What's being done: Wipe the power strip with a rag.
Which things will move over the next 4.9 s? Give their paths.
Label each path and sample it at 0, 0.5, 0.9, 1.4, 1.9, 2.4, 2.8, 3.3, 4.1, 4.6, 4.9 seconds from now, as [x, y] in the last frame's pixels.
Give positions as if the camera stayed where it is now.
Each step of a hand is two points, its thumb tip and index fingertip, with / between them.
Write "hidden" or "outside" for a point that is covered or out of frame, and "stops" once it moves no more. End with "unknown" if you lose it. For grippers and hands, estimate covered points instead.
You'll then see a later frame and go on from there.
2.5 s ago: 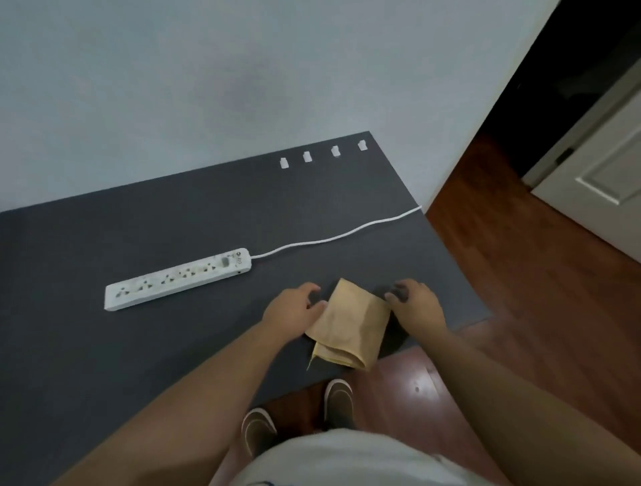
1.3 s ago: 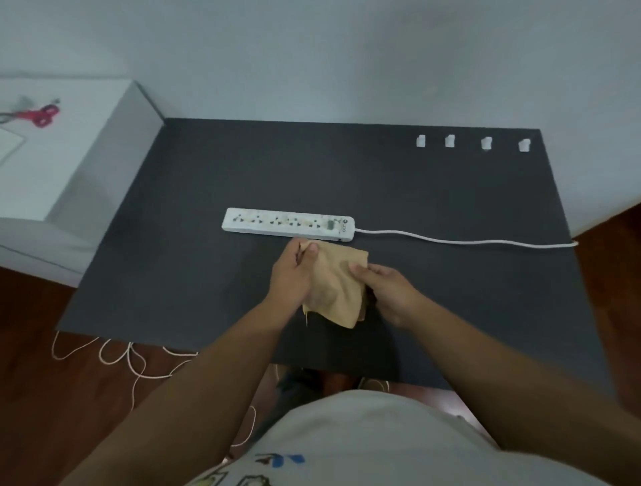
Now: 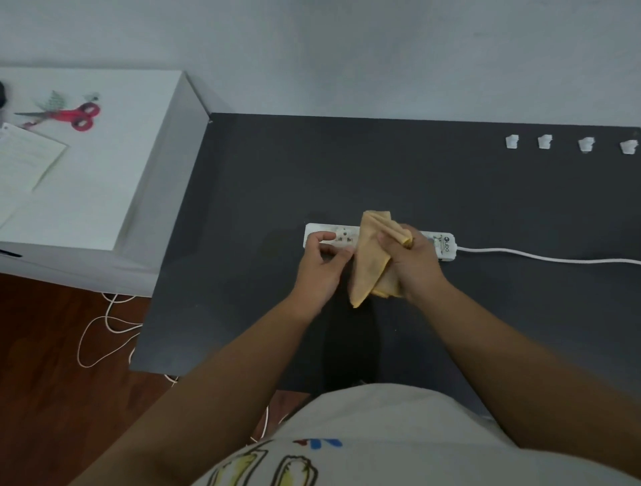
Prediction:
yellow rag: [377, 257] [353, 249] [345, 254] [343, 249] [339, 263] [335, 268] [343, 247] [363, 276] [359, 275] [341, 273] [339, 263]
left hand: [350, 247]/[337, 237] [314, 262]/[305, 216] [307, 252]/[299, 207] [307, 252]/[300, 208] [307, 251]/[300, 208] [307, 252]/[298, 209] [307, 254]/[302, 209] [326, 253]/[326, 221] [308, 255]/[310, 221] stops
right hand: [380, 236]/[382, 228] [337, 222]/[335, 216] [330, 234]/[319, 225] [329, 227]/[317, 216] [322, 239]/[310, 232] [306, 243]/[296, 228] [320, 215]/[331, 222] [348, 243]/[346, 240] [347, 246]/[336, 233] [315, 247]/[311, 239] [315, 240]/[310, 235]

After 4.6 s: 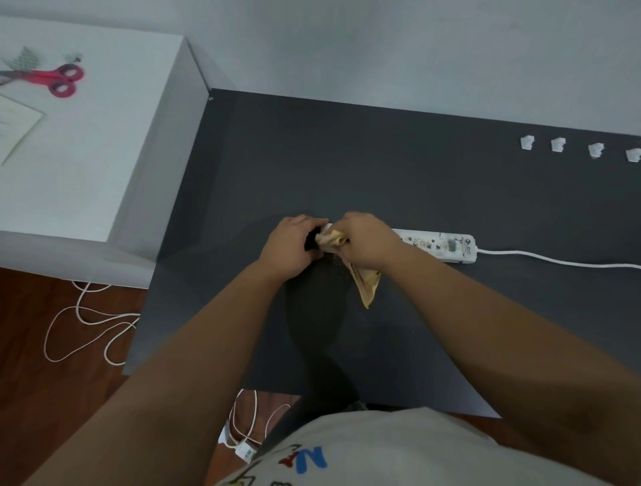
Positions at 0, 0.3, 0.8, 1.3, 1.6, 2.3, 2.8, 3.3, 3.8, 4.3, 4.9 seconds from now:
yellow rag: [361, 273] [359, 262] [413, 272] [413, 277] [405, 286] [445, 279] [436, 286] [459, 288] [464, 270] [463, 295] [485, 282]
left hand: [322, 253]/[325, 220] [321, 252]/[326, 219] [343, 253]/[345, 214] [350, 254]/[357, 217] [350, 252]/[356, 217] [359, 256]/[361, 219] [383, 257]/[387, 222] stops
right hand: [334, 244]/[327, 236] [334, 236]/[327, 231] [399, 237]/[392, 230] [402, 248]/[385, 237] [394, 256]/[377, 243] [446, 246]/[433, 229] [430, 251]/[415, 234] [451, 258]/[434, 239] [467, 246]/[457, 228] [458, 262]/[446, 245] [483, 252]/[472, 235]

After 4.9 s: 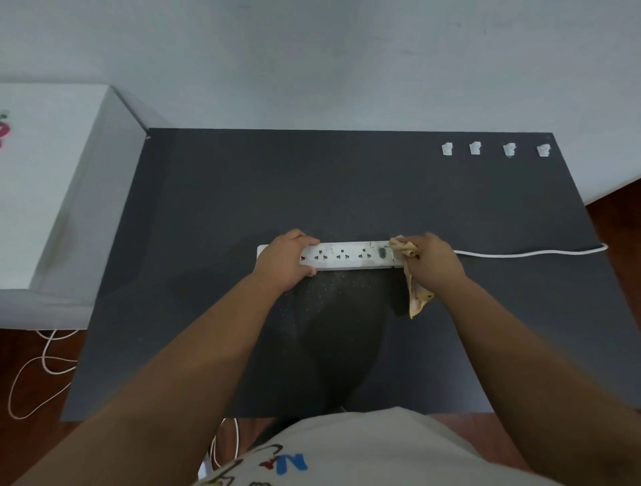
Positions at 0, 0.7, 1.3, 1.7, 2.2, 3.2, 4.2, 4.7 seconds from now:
yellow rag: [413, 283] [400, 275] [369, 289] [372, 277] [317, 278] [285, 280] [349, 307] [338, 277]
left hand: [315, 272]/[317, 238] [315, 271]/[316, 239] [315, 270]/[316, 237] [289, 274]/[278, 236] [277, 274]/[260, 227] [268, 272]/[263, 233] [301, 263]/[307, 236] [302, 264]/[306, 237]
right hand: [407, 254]/[397, 240] [403, 251]/[396, 239] [349, 271]/[334, 263] [356, 250]/[336, 241] [290, 249]/[276, 244] [296, 275]/[278, 271] [334, 278]/[318, 265] [344, 278]/[328, 268]

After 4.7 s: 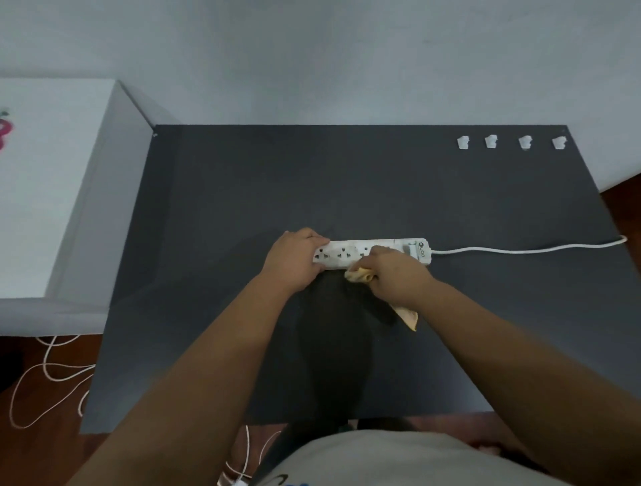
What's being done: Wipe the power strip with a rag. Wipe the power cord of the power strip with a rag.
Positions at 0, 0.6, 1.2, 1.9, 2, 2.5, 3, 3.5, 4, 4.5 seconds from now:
yellow rag: [363, 276] [472, 273] [486, 266] [510, 281] [546, 281] [575, 278] [587, 275] [567, 278] [592, 275] [634, 257]
white power strip with cord: [356, 253] [360, 255] [365, 254] [374, 252] stops
left hand: [325, 263]/[327, 236] [385, 263]/[391, 239] [421, 260]/[429, 237] [471, 253]/[468, 246] [466, 251]/[465, 248] [496, 245]/[491, 246] [521, 248]/[517, 248] [540, 247]/[542, 244] [535, 246]/[539, 248] [534, 246]/[537, 247]
right hand: [369, 277]/[351, 267] [471, 232]/[470, 247] [479, 231]/[486, 242] [506, 251]/[502, 253] [542, 248]/[539, 254] [579, 251]/[571, 246] [592, 245]/[581, 241] [566, 244]/[556, 240] [599, 243]/[590, 239] outside/[637, 239]

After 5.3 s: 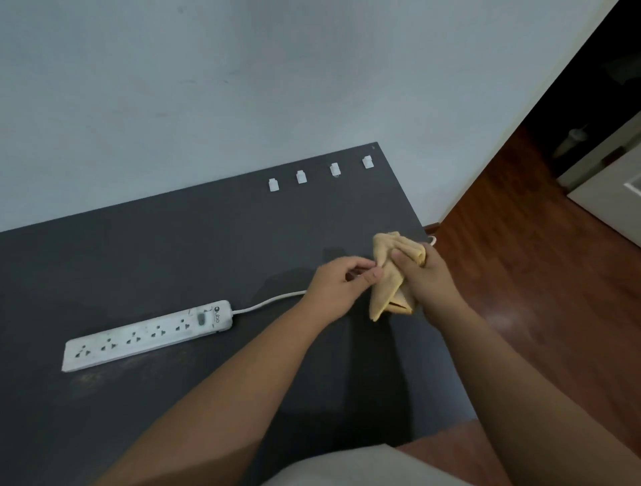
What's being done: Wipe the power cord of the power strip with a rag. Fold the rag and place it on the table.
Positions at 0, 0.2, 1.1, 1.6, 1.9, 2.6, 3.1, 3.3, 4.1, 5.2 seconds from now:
yellow rag: [392, 273] [368, 276] [196, 310] outside outside outside outside outside outside outside
left hand: [382, 274]/[378, 264] [375, 311]/[358, 266] [135, 265]/[160, 279] outside outside outside outside outside outside outside
right hand: [395, 253]/[398, 250] [373, 247]/[373, 248] [212, 256]/[207, 256] outside outside outside [21, 397]/[9, 402] [10, 410]/outside outside/[5, 357] outside

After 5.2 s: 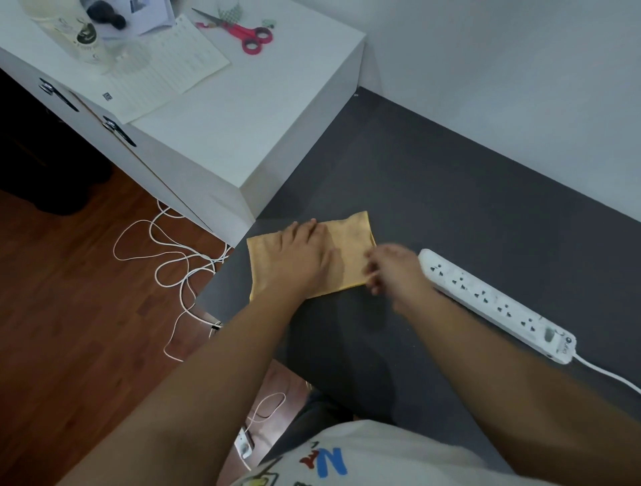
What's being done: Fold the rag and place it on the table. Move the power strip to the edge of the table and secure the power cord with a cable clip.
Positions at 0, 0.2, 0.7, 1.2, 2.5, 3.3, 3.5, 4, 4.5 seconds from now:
yellow rag: [316, 256] [320, 259] [302, 268] [316, 207] [314, 278] [320, 279] [302, 271] stops
white power strip with cord: [496, 306] [496, 306] [496, 306] [496, 306] [496, 306] [496, 306] [496, 306] [507, 309] [552, 309]
left hand: [329, 246]/[322, 224] [305, 230]/[304, 219] [294, 238]/[283, 250] [277, 184]/[279, 192] [282, 272]/[296, 249] [326, 285]/[320, 246] [384, 289]/[394, 253] [434, 288]/[454, 256] [447, 275]/[475, 247]
right hand: [370, 261]/[365, 259] [326, 291]/[328, 303] [316, 272]/[322, 273] [352, 194]/[354, 170] [346, 270]/[349, 246] [349, 290]/[365, 252] [424, 301]/[435, 265] [539, 358]/[560, 317] [577, 360]/[593, 317]

